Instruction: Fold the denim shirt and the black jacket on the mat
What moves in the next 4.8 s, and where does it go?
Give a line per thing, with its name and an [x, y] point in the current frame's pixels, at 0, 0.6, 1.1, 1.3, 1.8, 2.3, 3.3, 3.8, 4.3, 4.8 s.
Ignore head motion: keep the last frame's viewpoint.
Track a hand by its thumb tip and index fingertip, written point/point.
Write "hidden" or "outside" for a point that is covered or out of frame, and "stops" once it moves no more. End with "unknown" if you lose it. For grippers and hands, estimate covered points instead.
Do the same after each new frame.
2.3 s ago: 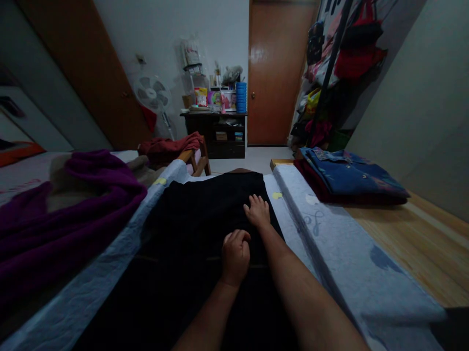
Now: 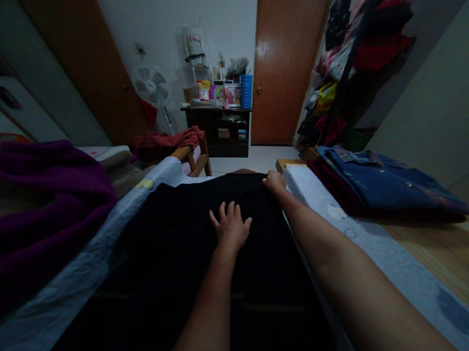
black jacket: [207, 258] [208, 259] [208, 261] [209, 261] [208, 262] [205, 271] [207, 270] [206, 264] [206, 264] [205, 273]
left hand: [249, 217]/[241, 206] [271, 229]/[262, 213] [257, 225]/[247, 209] [259, 226]/[245, 210] unknown
right hand: [267, 179]/[269, 176] [269, 181]/[273, 182] [257, 190]/[261, 183] [256, 188]/[264, 181] [258, 191]/[266, 181] unknown

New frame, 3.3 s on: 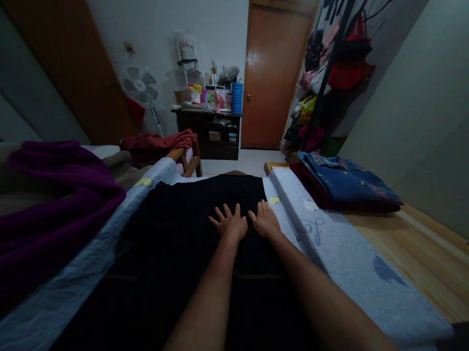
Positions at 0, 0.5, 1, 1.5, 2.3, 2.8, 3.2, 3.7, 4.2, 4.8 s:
black jacket: [202, 257] [200, 254] [200, 254] [201, 260] [197, 286] [197, 301] [195, 303] [197, 303] [194, 303] [199, 308]
right hand: [249, 213]/[260, 204] [244, 190]/[255, 184] [246, 196]/[255, 188] [249, 214]/[258, 203] [259, 248]/[264, 228] [265, 256]/[262, 244] [259, 287]/[264, 257] [263, 316]/[272, 276] [271, 271]/[273, 250] [276, 320]/[279, 279]

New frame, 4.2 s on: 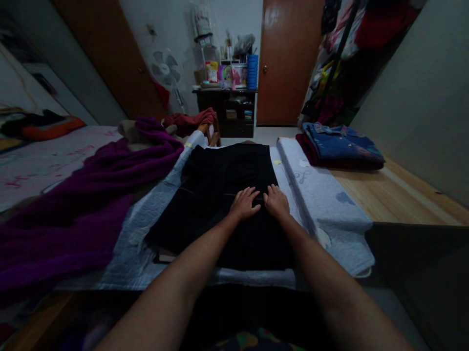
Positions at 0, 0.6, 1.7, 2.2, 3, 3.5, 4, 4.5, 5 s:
left hand: [260, 206]/[260, 192] [255, 204]/[258, 192] [218, 205]/[214, 184] [205, 183]/[206, 179] [234, 197]/[235, 191] [237, 190]/[233, 184] [238, 175]/[237, 172] [241, 174]/[242, 176] [243, 177]/[241, 176]
right hand: [266, 193]/[269, 185] [266, 213]/[270, 197] [254, 206]/[257, 193] [254, 206]/[257, 193] [265, 193]/[268, 188] [275, 198]/[272, 197] [276, 212]/[277, 200] [264, 162]/[265, 161] [258, 149]/[258, 151]

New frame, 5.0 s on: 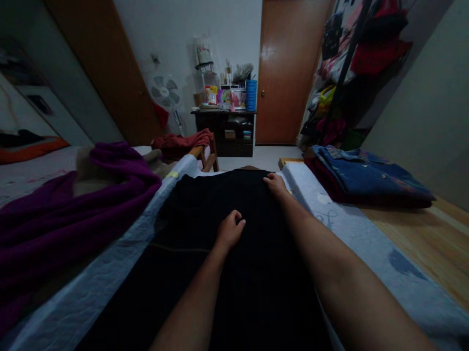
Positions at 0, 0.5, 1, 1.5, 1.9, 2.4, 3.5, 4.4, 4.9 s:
black jacket: [218, 255] [218, 255] [220, 256] [220, 257] [219, 256] [218, 257] [214, 264] stops
left hand: [245, 221]/[242, 220] [248, 219]/[241, 214] [243, 217]/[241, 207] [240, 213]/[241, 205] [239, 221]/[239, 213] [273, 246]/[266, 222] [271, 240]/[265, 215] [239, 209]/[239, 207] [251, 214]/[259, 216]

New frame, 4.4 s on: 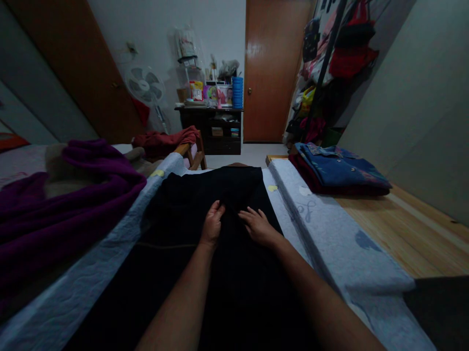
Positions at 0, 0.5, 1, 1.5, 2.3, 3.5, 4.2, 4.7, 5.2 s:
black jacket: [207, 253] [206, 254] [206, 256] [207, 257] [209, 255] [207, 248] [208, 252] [208, 273] [208, 272]
left hand: [227, 204]/[227, 203] [238, 207]/[246, 210] [225, 217]/[226, 216] [230, 206]/[237, 208] [231, 213]/[232, 207] [252, 228]/[250, 212] [255, 234]/[254, 216] [253, 226]/[250, 215] [272, 230]/[269, 217]
right hand: [245, 227]/[235, 217] [252, 213]/[245, 213] [238, 242]/[237, 227] [265, 227]/[258, 212] [268, 195]/[271, 193] [249, 175]/[250, 179] [254, 194]/[257, 189] [278, 266]/[270, 247] [278, 311]/[271, 269]

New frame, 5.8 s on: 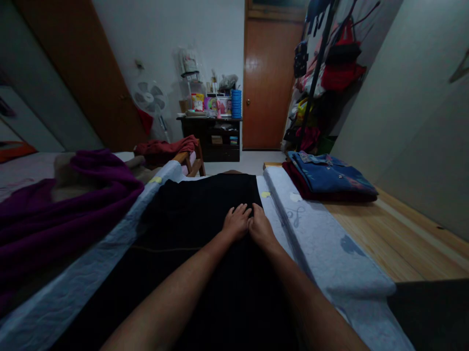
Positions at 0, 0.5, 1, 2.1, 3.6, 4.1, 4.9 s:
black jacket: [199, 255] [202, 245] [202, 238] [200, 237] [200, 233] [201, 231] [200, 245]
left hand: [250, 219]/[251, 210] [254, 204]/[255, 196] [254, 192]/[249, 179] [247, 179]/[249, 175] [253, 184]/[258, 179] [253, 182]/[254, 174] [246, 211]/[250, 203]

